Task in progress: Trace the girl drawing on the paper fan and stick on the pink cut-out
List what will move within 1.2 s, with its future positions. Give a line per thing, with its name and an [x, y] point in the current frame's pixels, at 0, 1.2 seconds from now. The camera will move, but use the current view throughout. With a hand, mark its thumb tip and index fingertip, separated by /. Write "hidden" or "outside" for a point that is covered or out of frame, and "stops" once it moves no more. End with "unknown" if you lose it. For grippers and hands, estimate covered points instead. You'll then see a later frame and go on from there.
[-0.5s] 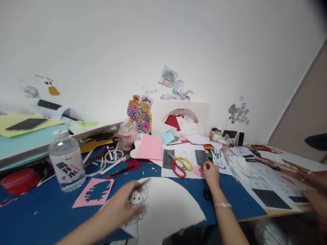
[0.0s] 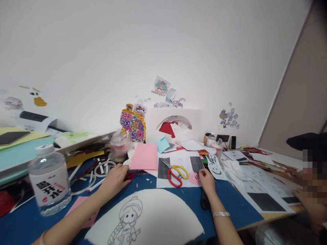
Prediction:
black pen: [131, 173] [145, 157]
left hand: [127, 178]/[128, 174] [144, 163]/[142, 157]

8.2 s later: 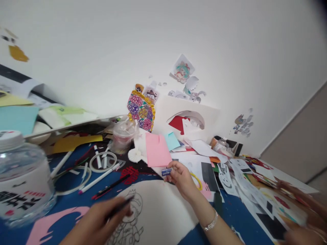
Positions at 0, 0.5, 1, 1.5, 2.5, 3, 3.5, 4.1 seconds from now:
black pen: [120, 207] [125, 176] [129, 180] [127, 177] [117, 160] [120, 166] [123, 179] [121, 177]
white eraser: [168, 171] [138, 178] hidden hidden [125, 171] [128, 174] [135, 181] [133, 181]
blue eraser sleeve: [166, 173] [134, 182] [135, 183] [135, 185] [167, 167] hidden hidden hidden
left hand: [133, 206]/[130, 219] [138, 174]/[139, 184] [138, 180]/[140, 184] [135, 183]/[130, 189] [124, 162]/[122, 180] [129, 167]/[125, 187] [132, 177]/[133, 193] [134, 176]/[128, 193]
right hand: [170, 170]/[168, 168] [135, 184]/[136, 181] [129, 189]/[131, 194] [130, 189]/[132, 193] [168, 169]/[167, 171] [160, 166]/[158, 161] [138, 179]/[138, 178] [131, 186]/[135, 180]

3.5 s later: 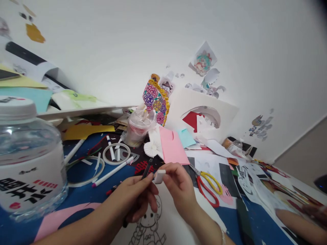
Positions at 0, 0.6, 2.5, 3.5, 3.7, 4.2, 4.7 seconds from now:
white eraser: [159, 177] [156, 177] [199, 185] [158, 205] stops
paper fan with girl drawing: [166, 223] [166, 223] [167, 209] [152, 221] stops
left hand: [157, 172]/[155, 192] [159, 172]/[150, 191] [147, 180]/[143, 187] [149, 177]/[146, 184] [149, 178]/[146, 185] [148, 179]/[147, 185] [148, 181]/[147, 187]
right hand: [163, 175]/[163, 174] [154, 183]/[157, 176] [193, 188]/[194, 180] [157, 210]/[152, 203] [158, 211]/[151, 205] [158, 212]/[153, 207] [159, 212]/[153, 208]

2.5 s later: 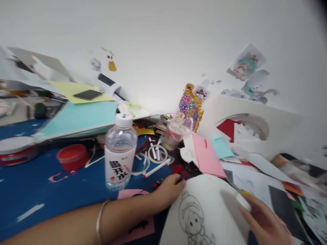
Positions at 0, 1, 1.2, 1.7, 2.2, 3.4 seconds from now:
white eraser: [243, 201] [198, 207] [197, 209] [198, 209] stops
paper fan with girl drawing: [207, 214] [193, 220] stops
right hand: [235, 203]/[236, 194] [197, 213]/[192, 203] [198, 213]/[192, 205] [198, 214]/[193, 207] stops

